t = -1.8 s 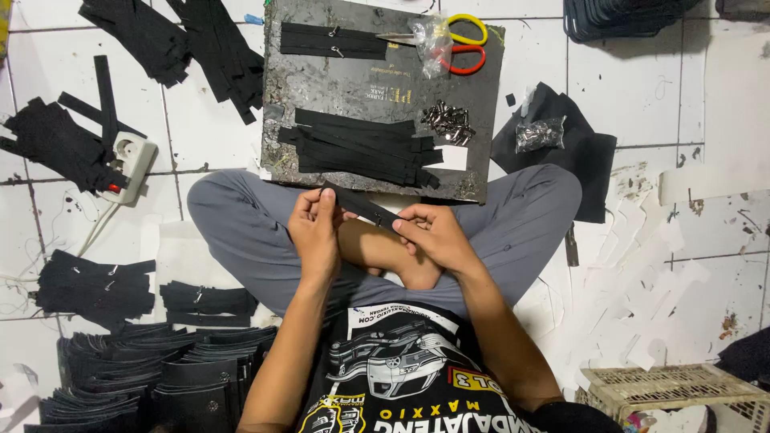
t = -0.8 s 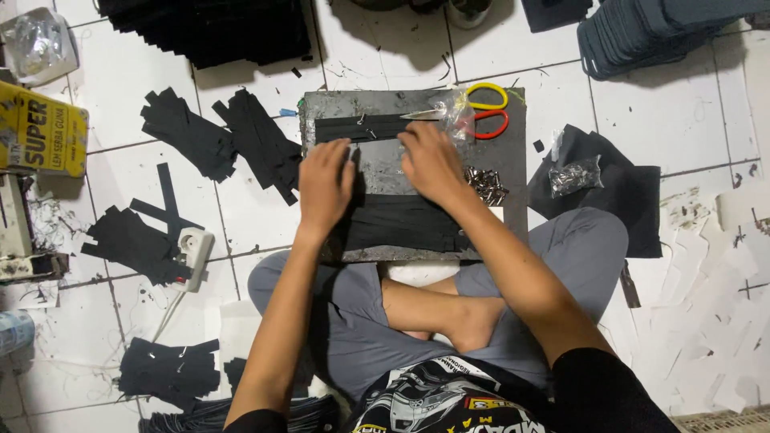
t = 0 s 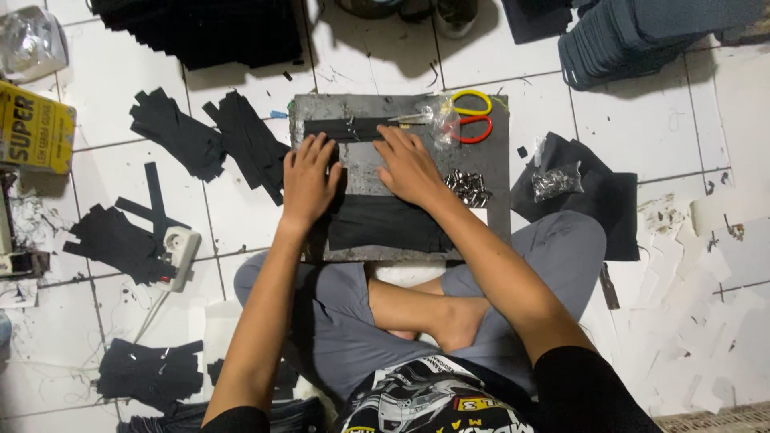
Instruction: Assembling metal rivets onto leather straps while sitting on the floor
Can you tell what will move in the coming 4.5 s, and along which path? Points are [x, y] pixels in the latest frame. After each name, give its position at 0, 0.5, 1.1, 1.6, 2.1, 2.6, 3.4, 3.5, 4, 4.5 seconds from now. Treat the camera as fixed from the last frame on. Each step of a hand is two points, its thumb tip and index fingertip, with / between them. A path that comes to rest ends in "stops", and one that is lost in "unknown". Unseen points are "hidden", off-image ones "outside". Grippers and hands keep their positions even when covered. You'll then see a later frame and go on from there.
black zipper strip: [349, 131] [331, 145] stops
black zipper strip: hidden hidden [379, 221] [396, 265] [401, 277] [401, 286] [416, 271] [418, 272] [409, 272] [408, 275]
left hand: [339, 164]/[333, 141] [337, 232]/[342, 225] [366, 250]/[375, 240] [393, 261]/[397, 261] [397, 274]/[397, 275] [401, 272]/[405, 276] [420, 269]/[417, 262] [420, 269]/[420, 265] [406, 268]/[408, 264] [406, 272]/[407, 266]
right hand: [381, 168]/[375, 142] [386, 219]/[384, 202] [394, 235]/[394, 226] [409, 276]/[406, 258] [405, 274]/[404, 269] [407, 279]/[405, 276] [418, 269]/[419, 264] [421, 268]/[421, 264] [456, 221]/[455, 214] [453, 208]/[456, 198]

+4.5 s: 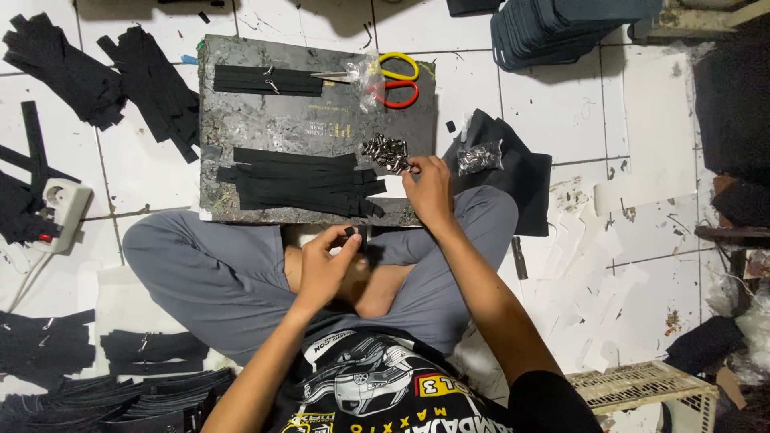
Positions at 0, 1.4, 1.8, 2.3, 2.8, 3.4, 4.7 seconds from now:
small metal zipper slider: [409, 170] [369, 229] [365, 235] stops
right hand: [404, 175]/[408, 164] [373, 228]/[367, 220] [368, 235]/[367, 234] [370, 236]/[365, 237] [367, 235]/[366, 231] [382, 227]/[378, 225] [371, 239]/[366, 231]

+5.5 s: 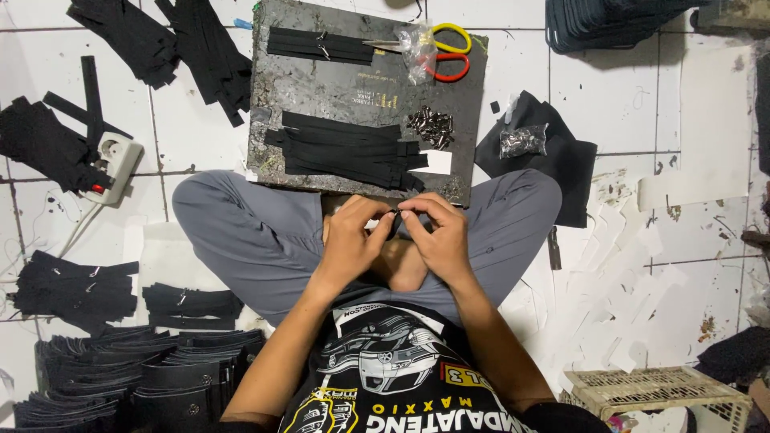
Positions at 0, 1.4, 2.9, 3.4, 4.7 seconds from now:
black zipper strip: [396, 223] [403, 216] [405, 214] [404, 213] [370, 201]
left hand: [391, 215]/[391, 213] [400, 212]/[402, 208] [398, 210]/[400, 210] [394, 204]/[396, 195] [348, 190]/[347, 195]

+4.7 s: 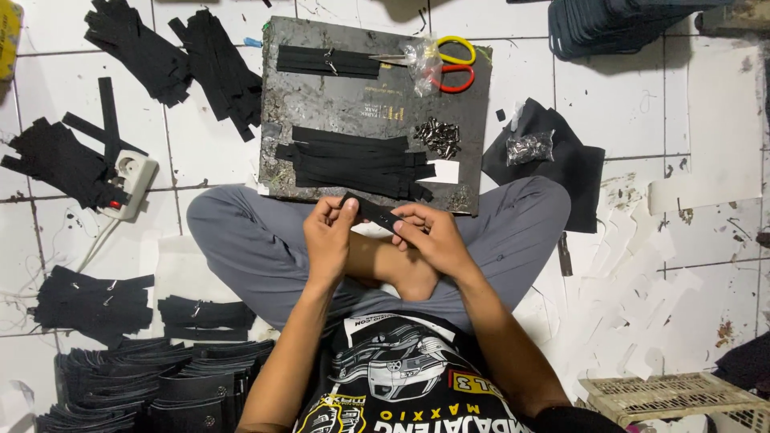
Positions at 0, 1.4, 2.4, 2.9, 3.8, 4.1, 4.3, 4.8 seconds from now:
black zipper strip: [375, 213] [357, 61] [330, 58] stops
black zipper strip: hidden hidden hidden hidden [348, 149] [347, 151] [346, 152] [378, 189]
left hand: [354, 202]/[353, 207] [318, 99]/[321, 62] [349, 208]/[353, 191] [365, 215]/[362, 190] [378, 213]/[361, 177] [384, 219]/[361, 183] [383, 218]/[361, 182] [365, 200]/[372, 199]
right hand: [399, 226]/[391, 217] [405, 96]/[402, 72] [384, 181]/[382, 165] [378, 173]/[378, 161] [380, 170]/[381, 161] [377, 161]/[374, 157] [375, 156]/[371, 155] [399, 204]/[393, 197]

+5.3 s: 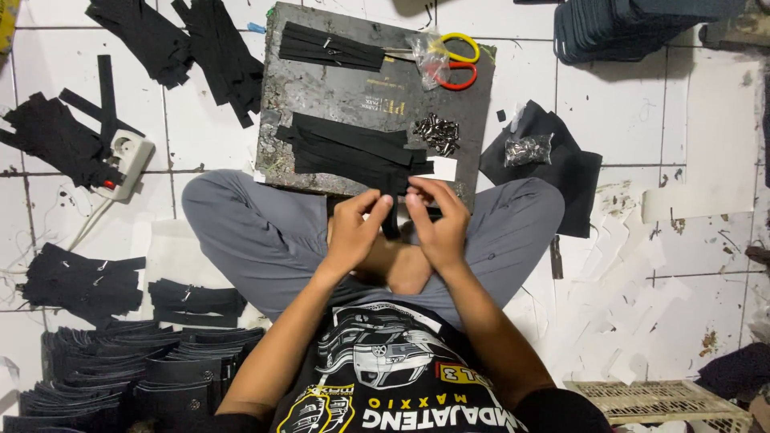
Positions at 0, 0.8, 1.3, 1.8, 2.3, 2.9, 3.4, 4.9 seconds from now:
black zipper strip: [391, 213] [403, 185] [383, 190] [391, 209] [398, 219] [412, 214] [405, 201] [383, 201]
left hand: [387, 203]/[388, 212] [373, 198]/[375, 197] [375, 196]/[376, 189] [388, 200]/[389, 200] [395, 208]/[400, 209] [411, 211]/[412, 206] [402, 196]/[404, 192] [381, 197]/[383, 190]
right hand: [408, 193]/[409, 181] [448, 177]/[450, 177] [398, 209]/[396, 196] [396, 209]/[395, 202] [405, 214]/[406, 209] [416, 207]/[418, 200] [446, 153]/[449, 146] [425, 183]/[424, 172]

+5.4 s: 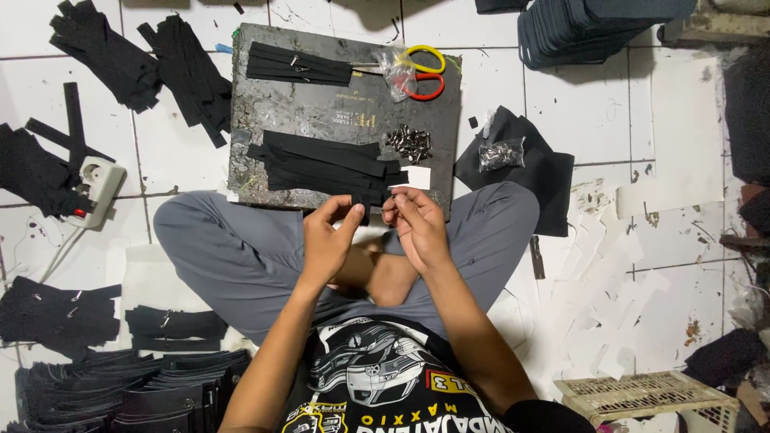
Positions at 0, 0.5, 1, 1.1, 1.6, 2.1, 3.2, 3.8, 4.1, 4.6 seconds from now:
small metal zipper slider: [392, 195] [394, 197] [390, 199] [392, 200] [390, 203] [388, 206] [380, 213] [378, 213] stops
left hand: [360, 208]/[360, 202] [362, 211]/[363, 207] [359, 211]/[361, 207] [359, 210]/[361, 206] [363, 210]/[365, 206] [371, 215]/[372, 211] [371, 220]/[367, 215] [370, 217]/[367, 216] stops
right hand: [399, 198]/[394, 189] [398, 202]/[394, 191] [398, 204]/[393, 190] [397, 207]/[393, 190] [398, 203]/[391, 196] [399, 203]/[395, 195] [386, 212]/[386, 203] [382, 214]/[382, 206] stops

